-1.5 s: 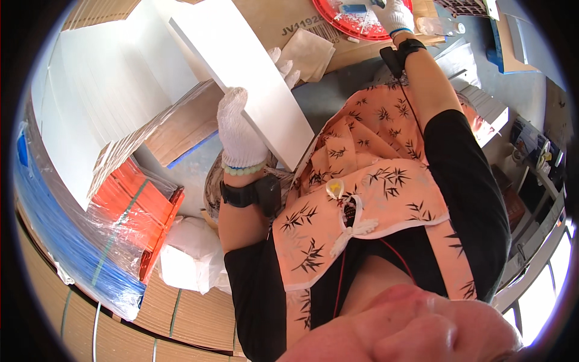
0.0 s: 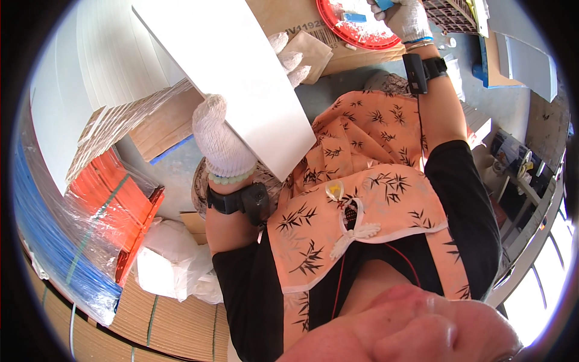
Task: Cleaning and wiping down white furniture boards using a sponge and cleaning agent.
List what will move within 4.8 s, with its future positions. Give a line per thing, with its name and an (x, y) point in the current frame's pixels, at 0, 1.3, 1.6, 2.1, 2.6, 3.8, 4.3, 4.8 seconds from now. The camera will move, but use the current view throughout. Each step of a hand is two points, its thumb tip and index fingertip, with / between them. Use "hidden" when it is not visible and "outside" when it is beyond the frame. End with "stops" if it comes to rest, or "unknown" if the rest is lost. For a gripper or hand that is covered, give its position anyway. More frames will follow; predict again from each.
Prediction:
white board with two holes: (237, 72) (225, 114) (217, 128) (222, 129) (230, 142) (285, 72) (291, 72) (169, 136)
small blue scraper: (385, 4) (347, 103) (343, 106) (350, 97) (359, 32) hidden hidden (368, 25)
left hand: (211, 88)/(256, 35) (112, 124)/(164, 28) (104, 149)/(143, 38) (104, 156)/(141, 36) (120, 165)/(177, 26) (270, 118)/(336, 71) (284, 120)/(339, 70) (111, 178)/(118, 68)
right hand: outside (354, 132)/(358, 107) (351, 135)/(353, 111) (350, 124)/(356, 97) (372, 49)/(377, 29) unknown

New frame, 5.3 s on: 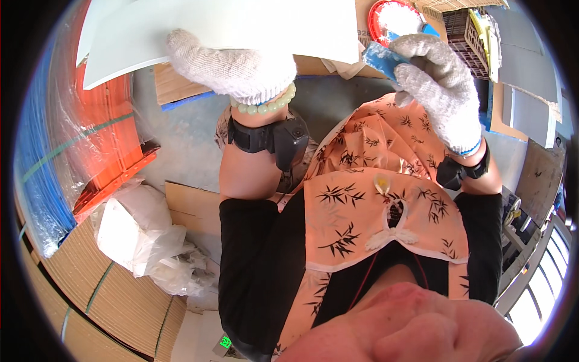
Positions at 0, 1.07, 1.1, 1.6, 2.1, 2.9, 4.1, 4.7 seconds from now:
white board with two holes: (231, 23) (231, 31) (231, 32) (230, 24) (368, 11) (387, 32) (392, 45) (393, 48)
small blue scraper: (386, 62) (384, 65) (384, 65) (386, 78) hidden hidden hidden (488, 6)
left hand: (157, 32)/outside (164, 33)/outside (163, 35)/outside (176, 30)/outside (370, 36)/(391, 9) (389, 27)/(375, 10) (385, 39)/(378, 31) (380, 38)/(375, 27)
right hand: (401, 71)/(389, 45) (397, 84)/(393, 57) (397, 85)/(392, 58) (398, 89)/(394, 70) unknown

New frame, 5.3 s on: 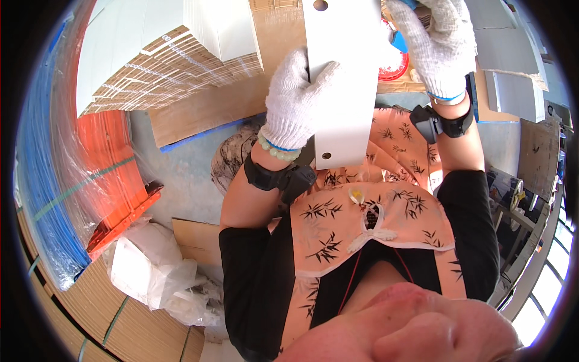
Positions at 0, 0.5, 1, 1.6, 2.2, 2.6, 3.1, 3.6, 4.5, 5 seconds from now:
white board with two holes: (345, 74) (305, 75) (305, 77) (306, 78) (313, 86) (317, 88) (318, 89) (319, 88) (313, 79) (307, 75)
small blue scraper: (404, 4) (400, 69) (396, 98) (394, 99) (394, 97) (394, 96) (393, 97) (395, 99) (382, 48) (395, 63)
left hand: (336, 64)/(330, 58) (238, 38)/(236, 22) (234, 43)/(238, 26) (225, 54)/(223, 33) (241, 58)/(234, 33) (227, 61)/(228, 35) (216, 62)/(228, 33) (223, 59)/(223, 35) (285, 45)/(278, 25) (292, 58)/(296, 51)
right hand: outside (399, 89)/(410, 70) (394, 120)/(404, 103) (390, 117)/(398, 104) (391, 114)/(399, 101) (390, 115)/(399, 102) (391, 112)/(396, 102) (391, 115)/(398, 104) (385, 53)/(387, 47) (395, 64)/(403, 63)

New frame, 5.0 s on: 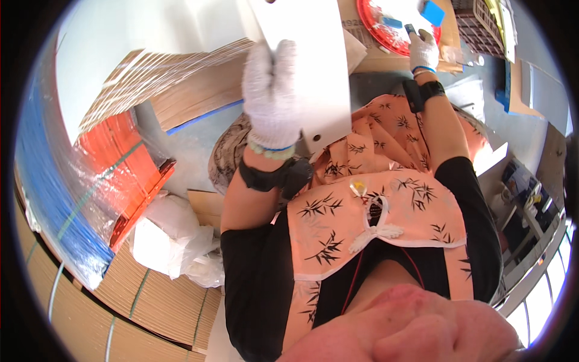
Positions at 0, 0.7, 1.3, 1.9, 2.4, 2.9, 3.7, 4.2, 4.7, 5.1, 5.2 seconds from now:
white board with two holes: (308, 65) (329, 50) (342, 39) (328, 43) (310, 33) (481, 117) (464, 103) (460, 104) (461, 106) (466, 106) (466, 106)
small blue scraper: (411, 31) (424, 38) (424, 32) (424, 30) (403, 14) stops
left hand: (288, 48)/(293, 36) (276, 51)/(281, 45) (283, 54)/(288, 49) (282, 45)/(292, 41) (284, 24)/(286, 20) (284, 45)/(283, 44) (284, 114)/(277, 113) (295, 108)/(287, 107) (285, 114)/(278, 111) (288, 98)/(285, 97) (284, 80)/(281, 78)
right hand: (411, 33)/(419, 31) (421, 39)/(432, 39) (421, 33)/(433, 31) (418, 28)/(439, 28) (311, 102)/(333, 41) (494, 87)/(513, 83) (437, 102)/(449, 115) (437, 104)/(449, 115) (437, 108)/(451, 117) (439, 105)/(440, 103) (441, 98)/(435, 91)

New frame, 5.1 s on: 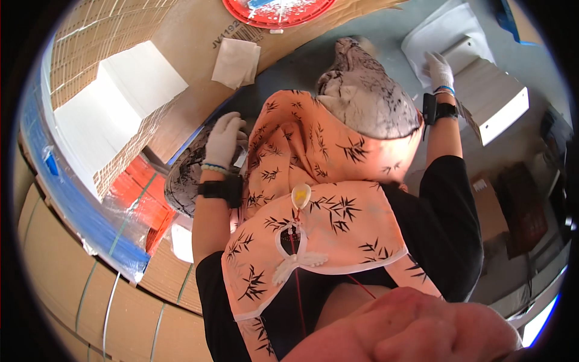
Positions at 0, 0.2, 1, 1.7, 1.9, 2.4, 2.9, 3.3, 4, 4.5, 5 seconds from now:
white board with two holes: (156, 72) (156, 72) (156, 72) (156, 72) (156, 72) (156, 72) (156, 72) (153, 68) (161, 31) (142, 59) (190, 93)
left hand: (239, 118)/(241, 113) (227, 105)/(230, 100) (235, 110)/(233, 106) (231, 115)/(228, 112) (232, 116)/(229, 112) (233, 112)/(234, 108) (246, 136)/(262, 126) (183, 164)/(192, 140) (128, 142)/(129, 121) (123, 147)/(125, 125) (111, 165)/(113, 122)
right hand: (427, 58)/(430, 55) (412, 55)/(407, 47) (436, 79)/(439, 80) (430, 67)/(438, 64) (429, 68)/(437, 64) (422, 68)/(427, 63) (265, 18)/outside (145, 100)/(123, 80) (168, 62)/(167, 44) (155, 73)/(161, 68) (218, 144)/(219, 128)

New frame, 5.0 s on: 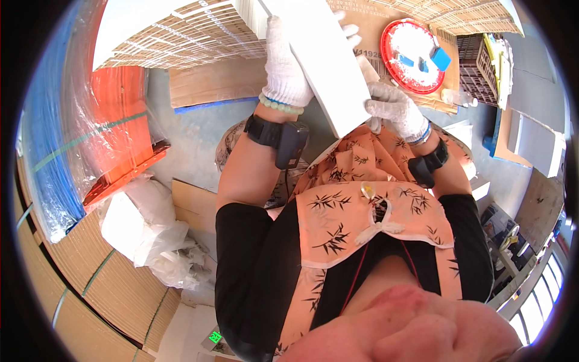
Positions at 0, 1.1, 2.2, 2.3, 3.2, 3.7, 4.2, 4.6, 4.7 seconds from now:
white board with two holes: (321, 59) (309, 68) (321, 42) (318, 39) (326, 49) (348, 47) (373, 65) (362, 70) (371, 80)
folded off-white cloth: (366, 70) (357, 79) (324, 57) (331, 73) (345, 91) (400, 64) outside (375, 31) (385, 23)
left hand: (277, 16)/(316, 5) (296, 23)/(326, 24) (293, 26)/(320, 16) (279, 24)/(312, 13) (273, 15)/(336, 7) (315, 26)/(359, 28) (366, 69)/(384, 61) (360, 66)/(370, 52) (365, 70)/(379, 64)
right hand: (365, 101)/(353, 95) (346, 89)/(348, 86) (327, 66)/(324, 45) (330, 93)/(327, 75) (351, 113)/(339, 105) (397, 92)/(395, 75) outside (370, 54)/(369, 34) (380, 38)/(377, 18)

